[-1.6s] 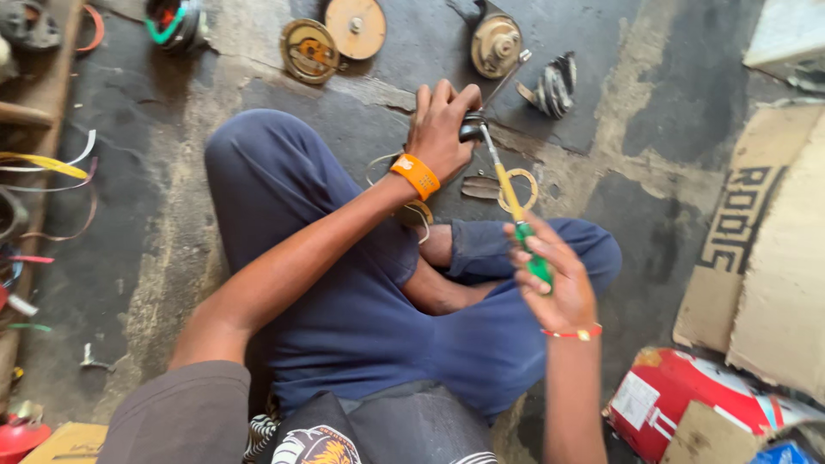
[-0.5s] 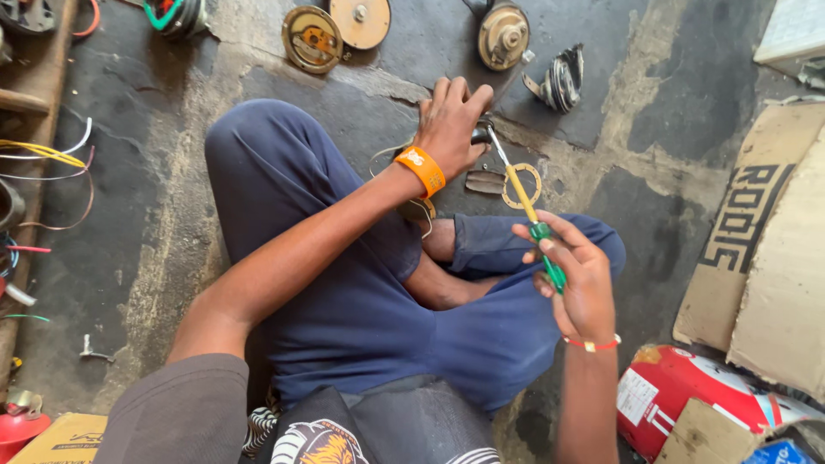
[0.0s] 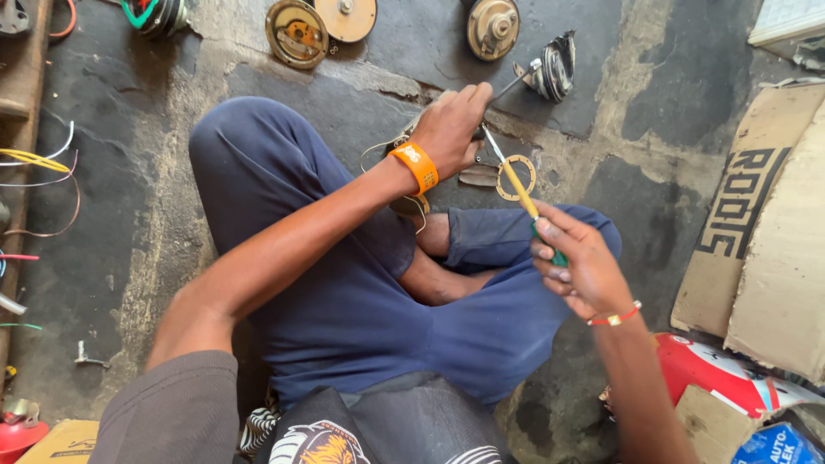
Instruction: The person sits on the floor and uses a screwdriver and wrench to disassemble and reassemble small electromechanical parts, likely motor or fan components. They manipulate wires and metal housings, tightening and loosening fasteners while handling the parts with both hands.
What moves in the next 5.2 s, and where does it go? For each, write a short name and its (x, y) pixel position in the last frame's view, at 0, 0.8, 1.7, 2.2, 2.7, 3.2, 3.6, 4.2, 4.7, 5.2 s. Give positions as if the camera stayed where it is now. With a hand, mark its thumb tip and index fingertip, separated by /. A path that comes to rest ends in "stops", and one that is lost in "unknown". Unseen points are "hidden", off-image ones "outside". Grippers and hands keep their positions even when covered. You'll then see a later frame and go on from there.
screwdriver with green handle and yellow shaft: (523, 196) (522, 188) (541, 220) (539, 91) (534, 91) (500, 185) (503, 191) (500, 193) (505, 196) (519, 202)
thin metal wrench: (511, 85) (505, 89) (505, 106) (519, 134) (521, 128) (487, 63) (490, 69) (489, 68) (494, 77) (504, 90)
small black round metal housing: (476, 131) (470, 133) (468, 137) (477, 146) (479, 142) (458, 108) (460, 115) (460, 114) (465, 121) (469, 131)
left hand: (478, 142)/(483, 101) (470, 140)/(473, 99) (462, 142)/(471, 118) (468, 153)/(484, 133) (467, 150)/(482, 128) (469, 115)/(463, 96) (469, 120)/(465, 100) (469, 124)/(465, 103) (471, 129)/(470, 105) (479, 145)/(475, 117)
right hand: (542, 228)/(524, 207) (533, 225)/(529, 187) (553, 264)/(543, 247) (515, 128)/(513, 130) (513, 121)/(509, 129) (505, 223)/(511, 192) (508, 227)/(512, 198) (512, 230)/(505, 202) (522, 231)/(513, 205) (539, 235)/(522, 204)

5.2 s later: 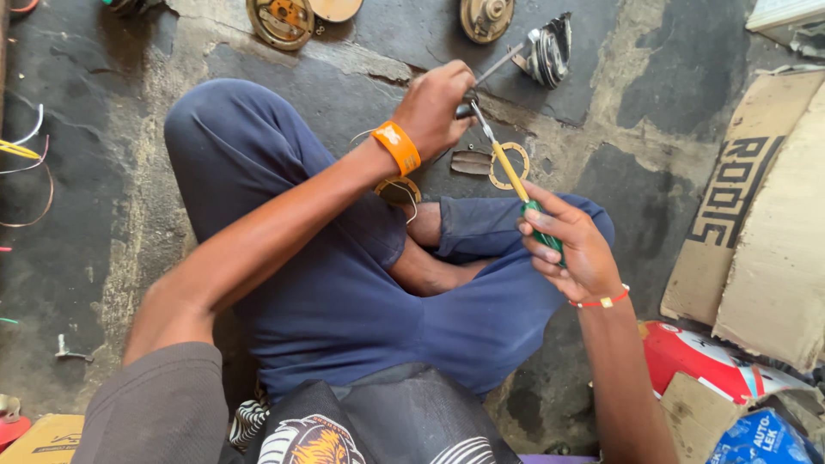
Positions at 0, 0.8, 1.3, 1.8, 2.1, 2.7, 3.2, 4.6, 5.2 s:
screwdriver with green handle and yellow shaft: (516, 182) (511, 169) (521, 188) (511, 186) (512, 184) (511, 195) (517, 189) (509, 324) (516, 320)
thin metal wrench: (501, 62) (492, 48) (499, 59) (503, 62) (498, 60) (504, 65) (498, 65) (478, 224) (481, 230)
small black round metal housing: (464, 107) (464, 99) (467, 107) (468, 109) (466, 108) (468, 110) (465, 111) (455, 257) (461, 266)
left hand: (475, 122)/(471, 92) (474, 112)/(465, 86) (473, 117)/(470, 84) (478, 123)/(471, 97) (477, 124)/(469, 97) (480, 127)/(476, 98) (474, 127)/(468, 98) (464, 263)/(456, 244) (464, 276)/(456, 258)
right hand: (535, 216)/(519, 184) (518, 210)/(520, 166) (564, 217)/(533, 198) (536, 216)/(511, 197) (517, 216)/(522, 181) (536, 232)/(512, 207) (536, 216)/(519, 194) (533, 348)/(510, 338) (540, 345)/(522, 326)

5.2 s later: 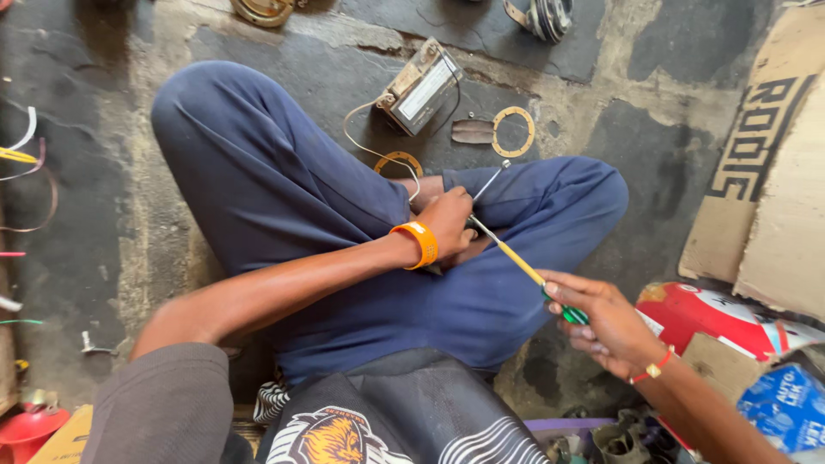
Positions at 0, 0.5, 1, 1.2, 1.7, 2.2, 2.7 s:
screwdriver with green handle and yellow shaft: (528, 269) (534, 254) (538, 259) (528, 275) (523, 264) (524, 256) (529, 277)
right hand: (554, 292)/(535, 276) (556, 284)/(548, 253) (556, 284)/(559, 251) (562, 307)/(537, 290) (543, 283)/(525, 267) (552, 297)/(533, 255) (561, 306)/(554, 284)

